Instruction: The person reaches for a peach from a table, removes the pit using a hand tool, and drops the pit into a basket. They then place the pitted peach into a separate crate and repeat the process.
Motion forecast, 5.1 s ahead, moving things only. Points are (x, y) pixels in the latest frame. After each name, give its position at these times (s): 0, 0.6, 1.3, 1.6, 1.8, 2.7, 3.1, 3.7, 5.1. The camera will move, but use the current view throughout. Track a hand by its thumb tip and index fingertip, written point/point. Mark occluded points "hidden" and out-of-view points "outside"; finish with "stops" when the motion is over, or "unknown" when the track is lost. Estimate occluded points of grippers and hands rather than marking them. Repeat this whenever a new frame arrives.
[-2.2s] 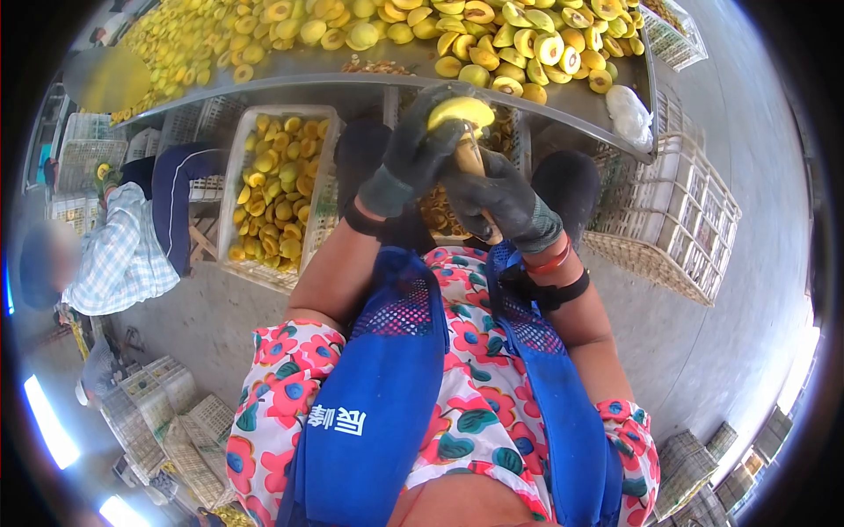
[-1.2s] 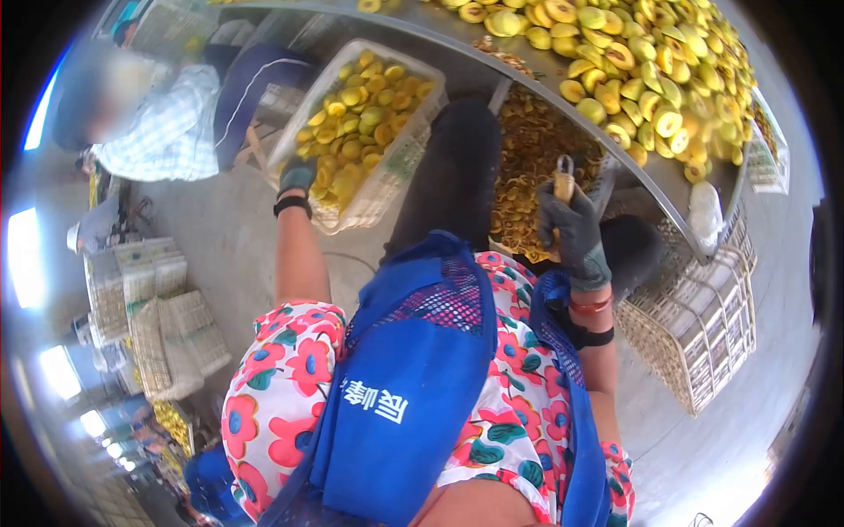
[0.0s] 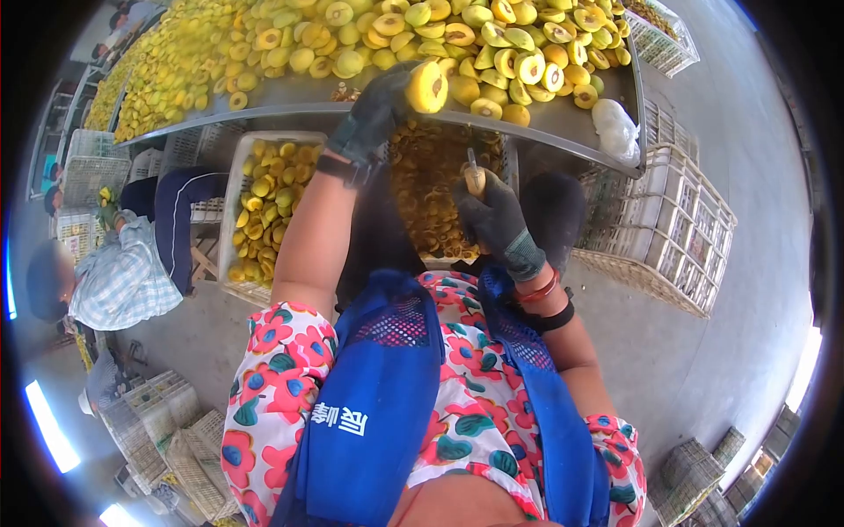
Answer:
wooden-handled pitting tool: (475, 179) (459, 177) (443, 186) (437, 192) (447, 187) (434, 209) (419, 200) (440, 181) (471, 179)
yellow peach half: (427, 87) (438, 154) (431, 158) (436, 164) (447, 157) (447, 178) (327, 149) hidden hidden
yellow peach half: (485, 109) (485, 109) (485, 109) (485, 109) (485, 109) (485, 109) (485, 109) (485, 109) (456, 157)
left hand: (421, 82)/(430, 69) (409, 135)/(434, 129) (414, 140)/(435, 133) (416, 147)/(449, 144) (424, 136)/(446, 129) (443, 157)/(453, 158) (318, 140)/(305, 128) (302, 128)/(294, 114) (432, 125)/(461, 132)
right hand: (457, 198)/(463, 189) (442, 190)/(456, 176) (424, 210)/(426, 189) (422, 213)/(424, 190) (429, 211)/(425, 192) (419, 229)/(421, 218) (411, 222)/(405, 210) (429, 194)/(431, 195) (453, 196)/(462, 180)

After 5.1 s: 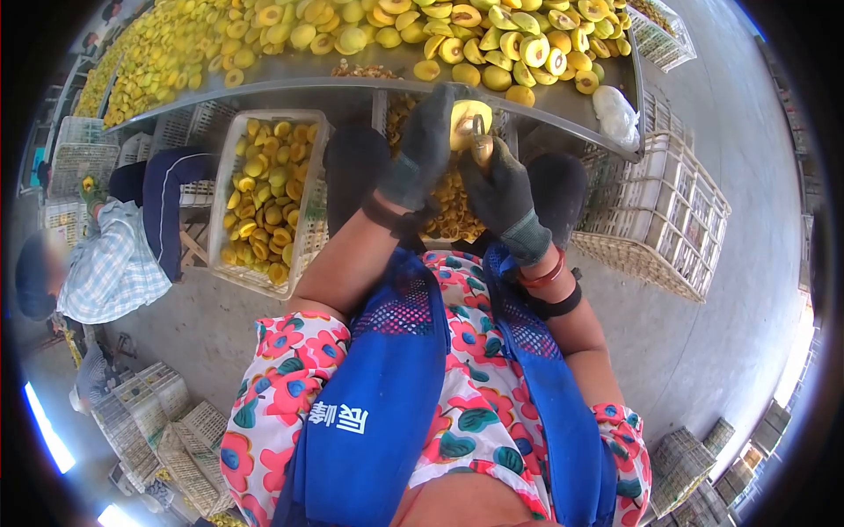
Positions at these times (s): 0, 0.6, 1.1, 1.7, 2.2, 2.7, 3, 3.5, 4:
wooden-handled pitting tool: (481, 148) (459, 158) (449, 165) (436, 186) (445, 170) (463, 161) (473, 156) (469, 140) (456, 152)
yellow peach half: (470, 123) (458, 128) (450, 134) (445, 147) hidden hidden hidden hidden hidden
yellow peach half: (426, 70) (426, 70) (426, 70) (426, 70) (426, 70) (429, 67) (446, 65) (446, 108) (442, 116)
left hand: (447, 89)/(474, 100) (436, 98)/(459, 104) (410, 78)/(466, 114) (435, 104)/(448, 120) (223, 181)/(218, 185) (434, 70)/(412, 64) (451, 67)/(438, 55) (446, 102)/(450, 94) (439, 115)/(446, 101)
right hand: (463, 164)/(472, 148) (445, 174)/(437, 171) (433, 181)/(432, 182) (425, 201)/(420, 198) (436, 176)/(438, 184) (450, 171)/(451, 176) (460, 166)/(462, 170) (453, 152)/(453, 144) (443, 168)/(434, 171)

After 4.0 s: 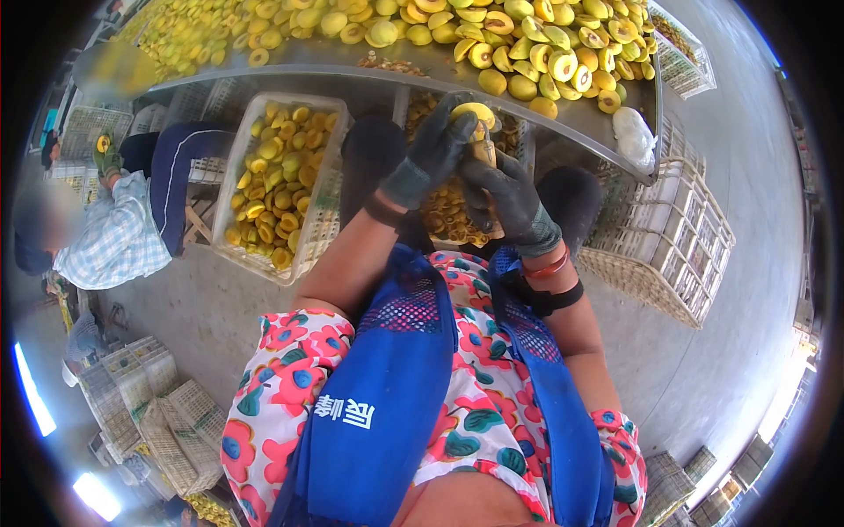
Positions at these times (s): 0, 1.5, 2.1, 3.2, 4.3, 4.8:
wooden-handled pitting tool: (484, 155) (500, 168) (502, 138) (488, 171) (477, 155) (496, 153)
yellow peach half: hidden hidden (475, 99) (483, 131) hidden hidden
left hand: (472, 117)/(479, 105) (468, 51)/(454, 41) (473, 100)/(477, 82) (479, 139)/(487, 118) (366, 65)/(351, 60) (484, 59)/(459, 49)
right hand: (470, 169)/(460, 172) (485, 177)/(500, 177) (483, 151)/(500, 139) (478, 181)/(472, 190) (465, 161)/(465, 174) (485, 159)/(484, 167)

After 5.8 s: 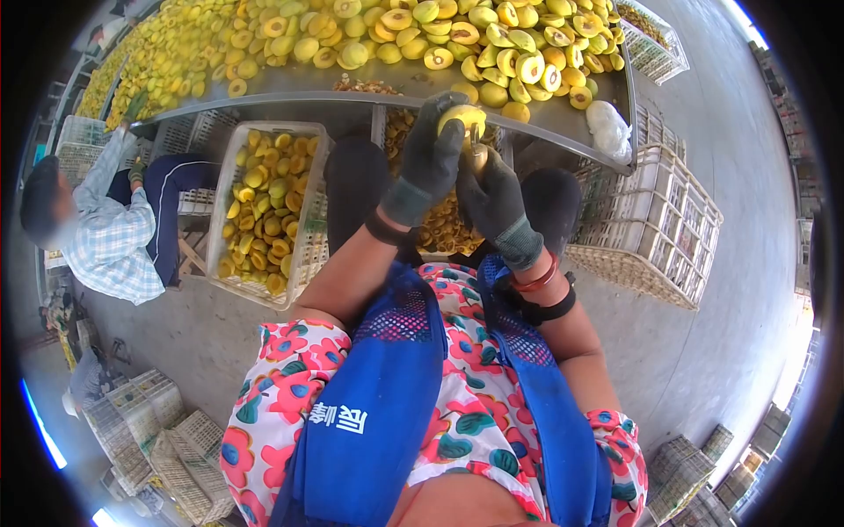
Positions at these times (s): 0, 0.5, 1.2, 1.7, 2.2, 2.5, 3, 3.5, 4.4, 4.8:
wooden-handled pitting tool: (476, 157) (471, 164) (473, 170) (464, 184) (454, 195) (438, 190) (456, 168) (483, 165) (490, 134) (475, 156)
yellow peach half: (462, 121) (462, 129) (460, 135) (459, 150) (456, 166) (410, 131) hidden hidden hidden hidden
yellow peach half: (438, 58) (438, 58) (438, 58) (438, 58) (438, 58) (438, 58) (438, 58) hidden hidden (441, 128)
left hand: (459, 124)/(462, 102) (462, 133)/(461, 109) (466, 145)/(465, 112) (457, 145)/(464, 132) (462, 161)/(471, 158) (390, 116)/(407, 120) (320, 91)/(298, 91) (448, 61)/(442, 50) (457, 109)/(472, 105) (428, 97)/(452, 97)
right hand: (459, 171)/(460, 157) (458, 181)/(450, 167) (454, 186)/(446, 181) (451, 196)/(448, 204) (445, 209)/(442, 217) (436, 205)/(434, 207) (445, 176)/(448, 188) (470, 174)/(469, 179) (473, 136)/(488, 110) (456, 171)/(469, 154)

